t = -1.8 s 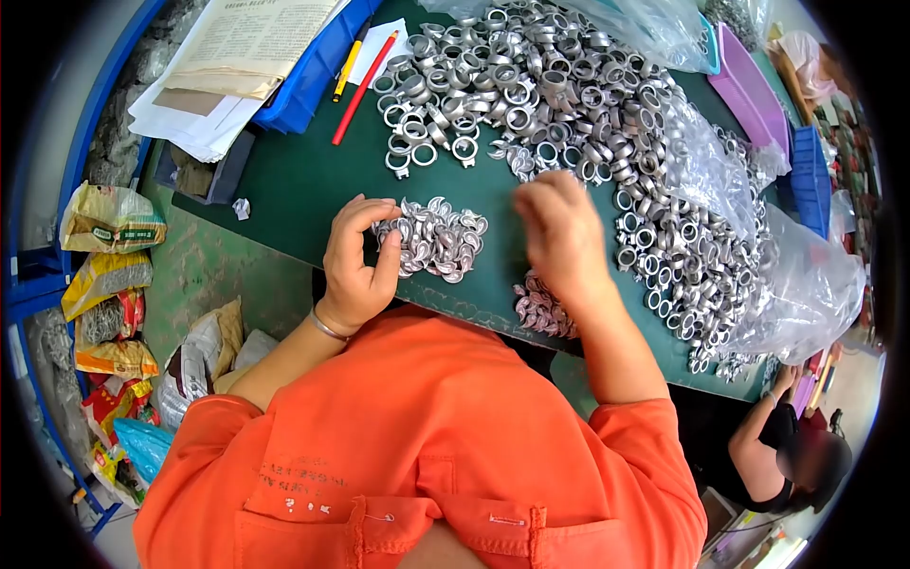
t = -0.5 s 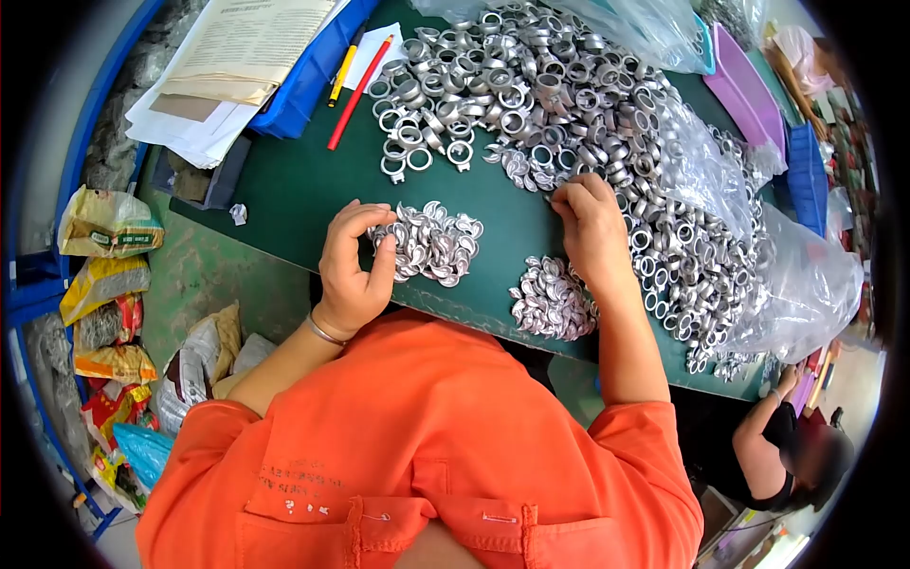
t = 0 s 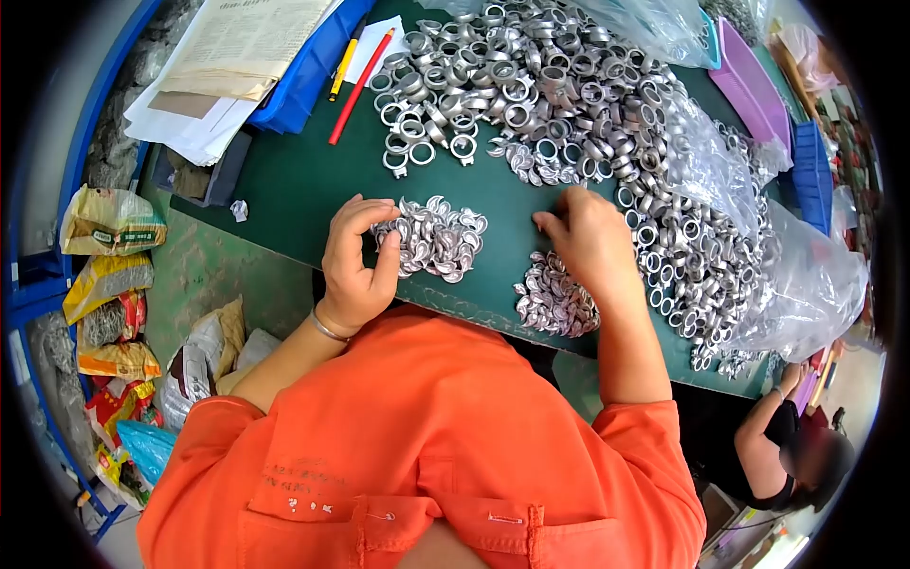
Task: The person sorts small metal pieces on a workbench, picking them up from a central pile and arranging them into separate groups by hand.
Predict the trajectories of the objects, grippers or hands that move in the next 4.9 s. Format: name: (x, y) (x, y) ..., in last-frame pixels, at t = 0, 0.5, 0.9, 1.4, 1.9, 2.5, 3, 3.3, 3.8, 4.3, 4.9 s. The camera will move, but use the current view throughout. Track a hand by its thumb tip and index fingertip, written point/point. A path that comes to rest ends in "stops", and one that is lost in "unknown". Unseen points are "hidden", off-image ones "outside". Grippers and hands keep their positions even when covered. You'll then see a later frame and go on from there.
right hand: (554, 216)/(565, 214) (472, 248)/(470, 229) (533, 203)/(505, 180) (518, 181)/(504, 169) (540, 207)/(536, 195) (544, 220)/(546, 216) (527, 240)/(528, 231) (526, 237)/(527, 230) (524, 244)/(522, 232) (522, 206)/(519, 195) (538, 220)/(523, 207)

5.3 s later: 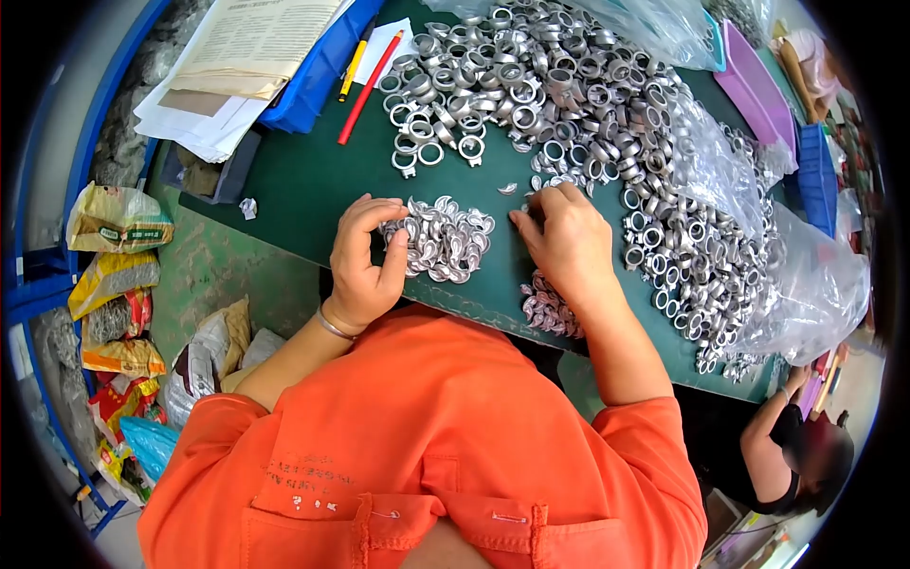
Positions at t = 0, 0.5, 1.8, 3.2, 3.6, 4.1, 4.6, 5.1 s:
right hand: (519, 217)/(540, 212) (553, 249)/(561, 237) (552, 215)/(543, 204) (521, 221)/(521, 213) (583, 240)/(583, 234) (567, 212)/(570, 201) (574, 222)/(577, 215) (588, 248)/(588, 243)

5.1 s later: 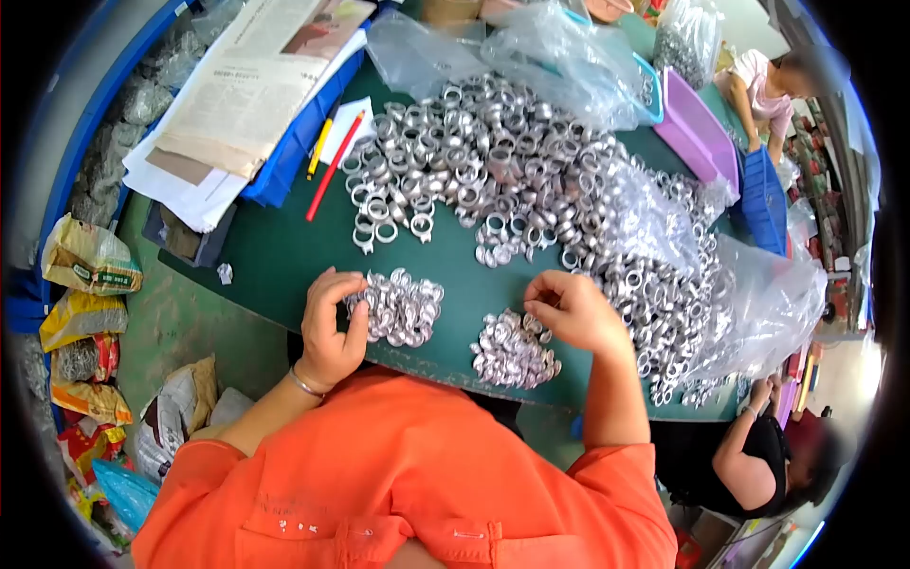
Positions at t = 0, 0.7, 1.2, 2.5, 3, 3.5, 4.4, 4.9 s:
small silver crescent piece: hidden hidden hidden (470, 283) (437, 287) hidden hidden hidden
small silver crescent piece: hidden hidden hidden hidden (477, 254) (477, 254) (511, 302) hidden
right hand: (529, 307)/(529, 302) (509, 265)/(504, 259) (519, 261)/(521, 257) (487, 278)/(482, 266) (446, 293)/(448, 284) (491, 270)/(486, 260) (513, 311)/(524, 282) (524, 310)/(512, 299)

